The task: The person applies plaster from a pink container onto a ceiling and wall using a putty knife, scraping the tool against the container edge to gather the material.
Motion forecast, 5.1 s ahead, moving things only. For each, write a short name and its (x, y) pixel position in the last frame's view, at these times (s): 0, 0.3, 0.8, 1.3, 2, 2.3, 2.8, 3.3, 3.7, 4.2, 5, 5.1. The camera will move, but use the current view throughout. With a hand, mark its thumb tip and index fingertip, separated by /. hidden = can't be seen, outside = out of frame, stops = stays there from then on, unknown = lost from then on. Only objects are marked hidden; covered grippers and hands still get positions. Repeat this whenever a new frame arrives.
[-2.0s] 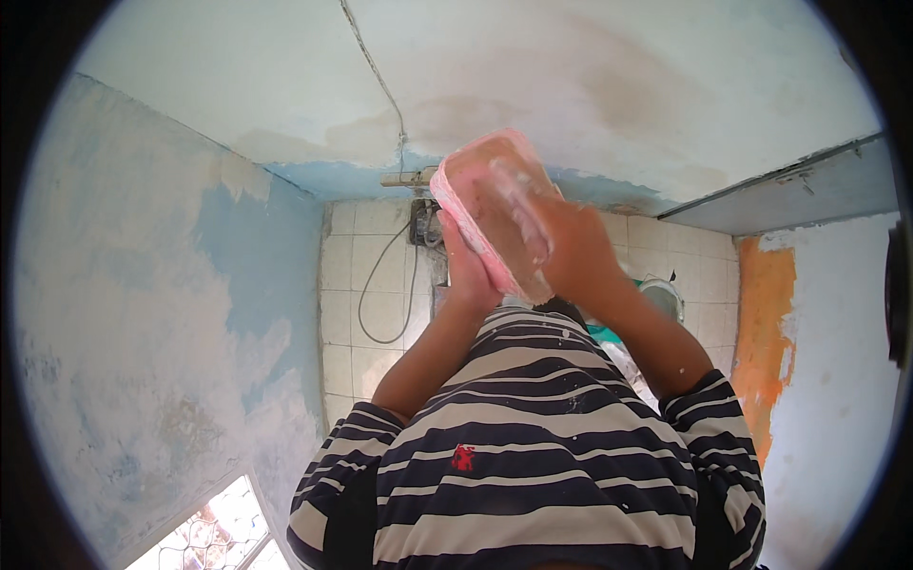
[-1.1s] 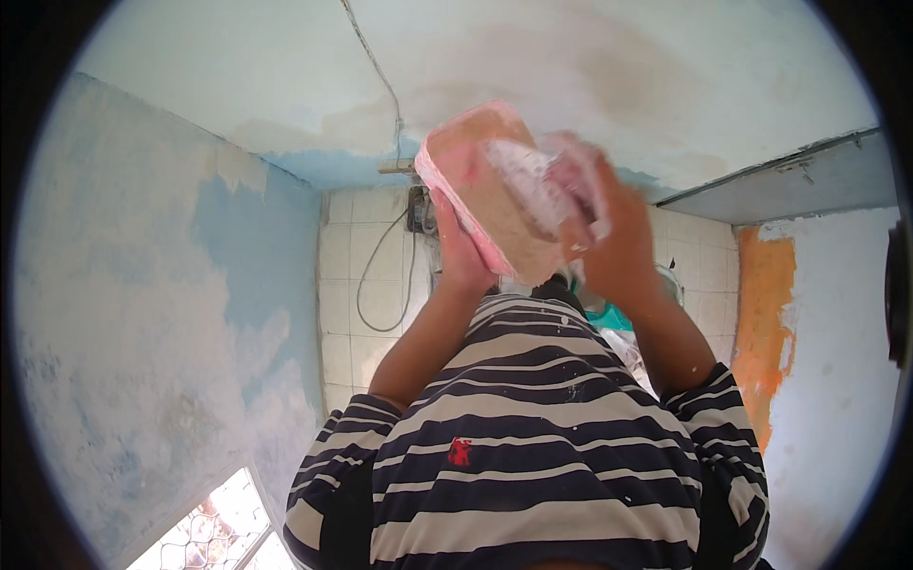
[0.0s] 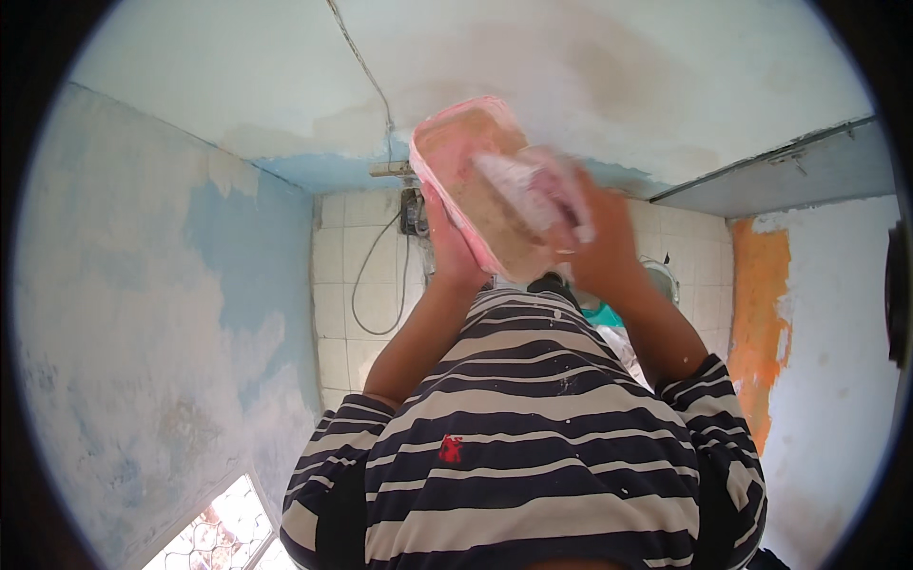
pink plastic container: (482, 187) (495, 186) (483, 194) (499, 212) (620, 260) (638, 274) (574, 259) (554, 246) (558, 258) (554, 257) (547, 258) (546, 256)
plaster-covered putty knife: (535, 190) (560, 175) (544, 198) (546, 220) (681, 284) (715, 301) (674, 255) (622, 265) (603, 249) (568, 258) (558, 252) (556, 250)
left hand: (423, 182)/(467, 150) (428, 180)/(469, 147) (422, 186)/(467, 152) (434, 207)/(482, 170) (578, 253)/(610, 218) (600, 276)/(633, 247) (557, 260)/(551, 246) (547, 257)/(518, 244) (558, 273)/(522, 264) (524, 262)/(520, 250) (515, 267)/(512, 252) (513, 265)/(512, 250)
right hand: (550, 200)/(535, 158) (555, 198)/(551, 149) (562, 217)/(541, 175) (556, 232)/(546, 196) (686, 297)/(689, 271) (724, 304)/(734, 271) (685, 258)/(688, 243) (630, 264)/(631, 259) (610, 255)/(611, 246) (565, 265)/(561, 254) (556, 266)/(551, 251) (552, 263)/(548, 247)

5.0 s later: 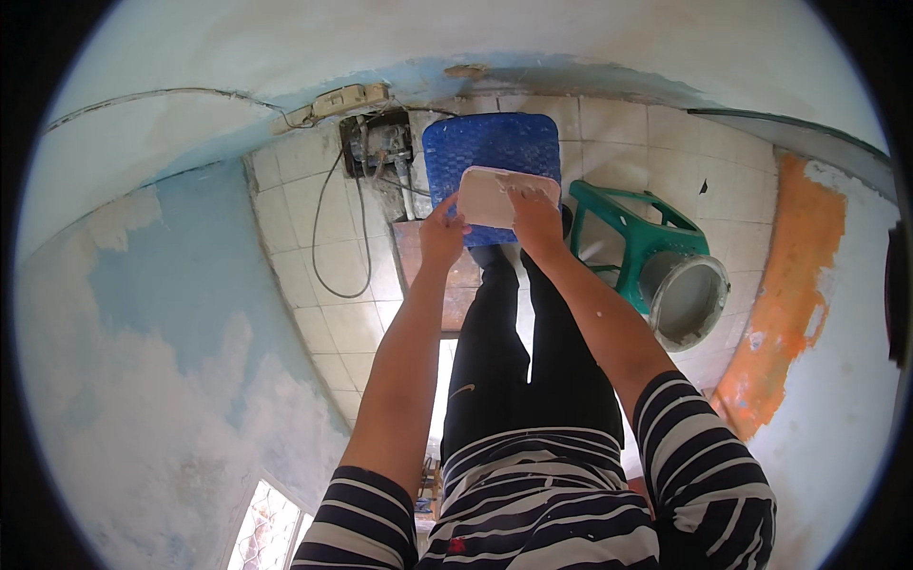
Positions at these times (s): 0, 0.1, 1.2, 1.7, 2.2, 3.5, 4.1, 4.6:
pink plastic container: (508, 199) (507, 197) (500, 191) (500, 185) (503, 171) stops
plaster-covered putty knife: (522, 192) (520, 189) (517, 174) (515, 171) (512, 167) stops
left hand: (460, 218)/(457, 195) (458, 215)/(456, 192) (460, 213)/(454, 193) (461, 202)/(455, 181) (472, 193)/(460, 183) stops
right hand: (519, 213)/(512, 191) (515, 207)/(508, 186) (520, 191)/(508, 171) (522, 177)/(513, 161) (516, 183)/(510, 169) (522, 174)/(512, 161) (520, 175)/(512, 160) (515, 167)/(507, 151)

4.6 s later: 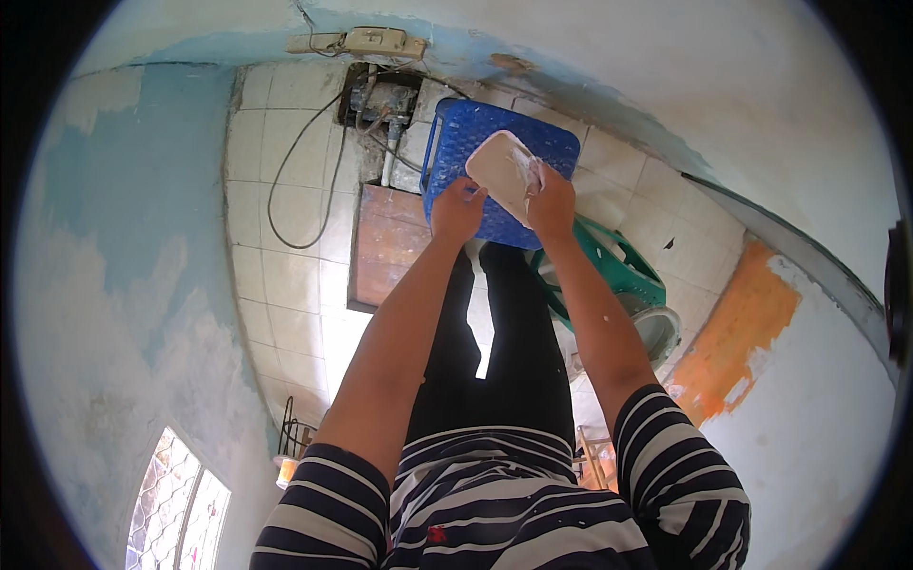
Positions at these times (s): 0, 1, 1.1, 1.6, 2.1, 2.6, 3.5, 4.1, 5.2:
right hand: (537, 179)/(535, 161) (534, 178)/(537, 163) (526, 179)/(529, 162) (522, 189)/(523, 172) (517, 192)/(519, 170) (522, 193)/(523, 171) (530, 198)/(529, 179) (528, 193)/(518, 177) (524, 197)/(517, 181)

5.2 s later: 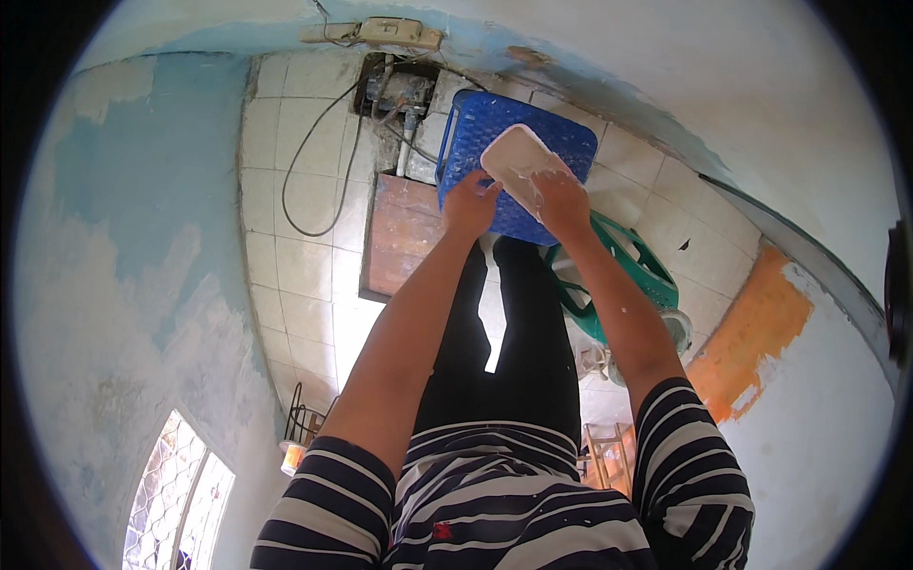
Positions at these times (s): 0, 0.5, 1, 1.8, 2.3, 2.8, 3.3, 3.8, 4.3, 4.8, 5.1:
plaster-covered putty knife: (539, 184) (537, 179) (544, 178) (545, 180) (544, 184) (531, 182) (516, 186) (513, 185) (516, 187) (533, 182) (551, 179)
right hand: (538, 194)/(531, 178) (541, 177)/(535, 164) (551, 186)/(548, 167) (545, 192)/(547, 169) (544, 192)/(547, 171) (533, 192)/(536, 169) (523, 195)/(517, 173) (522, 191)/(515, 169) (522, 197)/(517, 178) (539, 186)/(539, 166) (548, 188)/(551, 164)

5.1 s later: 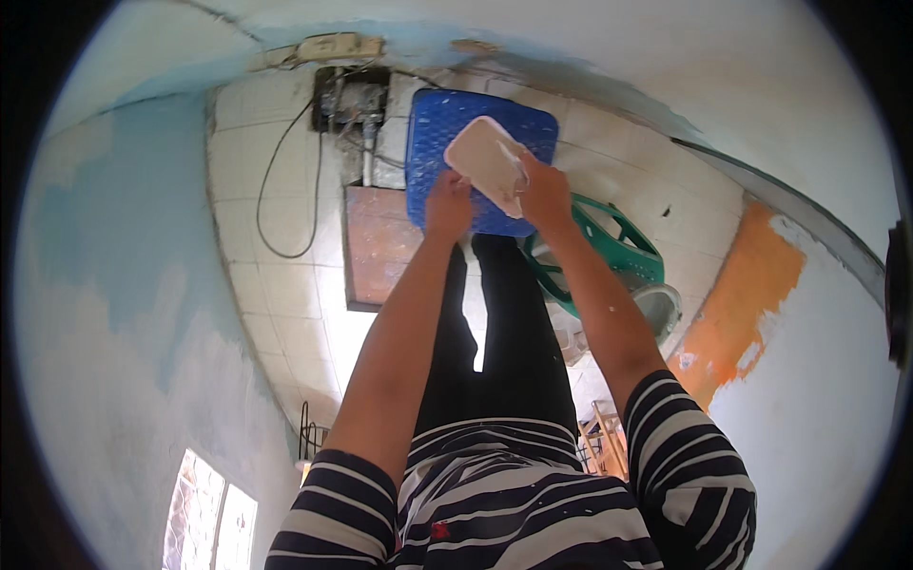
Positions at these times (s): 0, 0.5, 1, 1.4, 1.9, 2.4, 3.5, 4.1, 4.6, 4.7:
pink plastic container: (492, 165) (499, 164) (503, 162) (502, 162) (506, 160) stops
plaster-covered putty knife: (515, 171) (520, 176) (524, 171) (525, 167) (530, 165) (522, 151) (526, 150) (527, 148) (569, 165) (555, 161)
right hand: (513, 181)/(513, 155) (522, 188)/(525, 161) (522, 178)/(522, 155) (524, 174)/(524, 148) (532, 173)/(531, 144) (528, 166)/(523, 140) (525, 165)/(521, 142) (526, 170)/(523, 144) (570, 188)/(578, 164) (566, 179)/(571, 157)

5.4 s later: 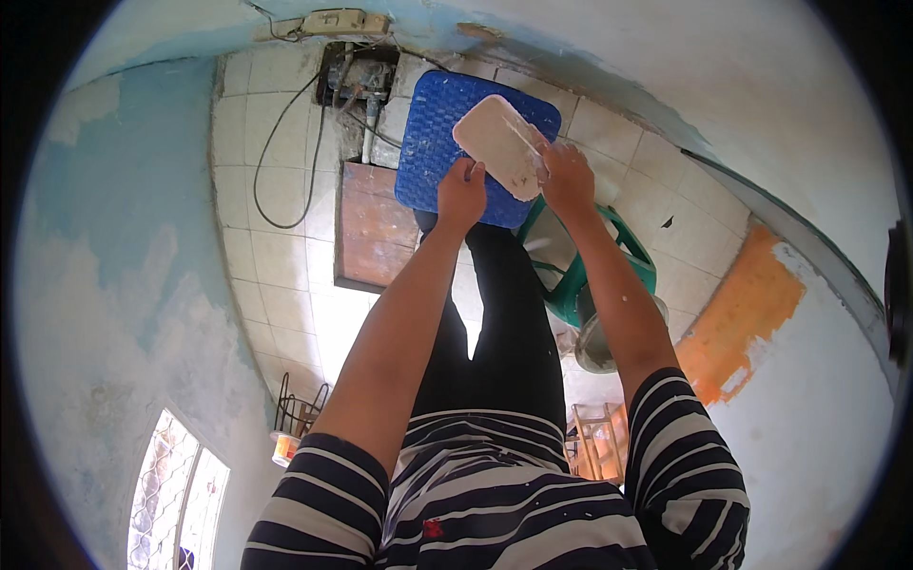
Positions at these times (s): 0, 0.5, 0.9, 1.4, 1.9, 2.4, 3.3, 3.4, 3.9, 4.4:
pink plastic container: (504, 147) (508, 149) (476, 167) (420, 392) outside hidden hidden hidden hidden hidden
plaster-covered putty knife: (529, 148) (546, 156) (498, 139) (567, 314) outside hidden hidden hidden hidden hidden
left hand: (481, 164)/(477, 167) (479, 168)/(473, 167) (445, 190)/(446, 183) (328, 468)/(262, 317) unknown
right hand: (542, 170)/(537, 150) (546, 181)/(561, 156) (548, 199)/(539, 178) (643, 416)/(627, 367) unknown

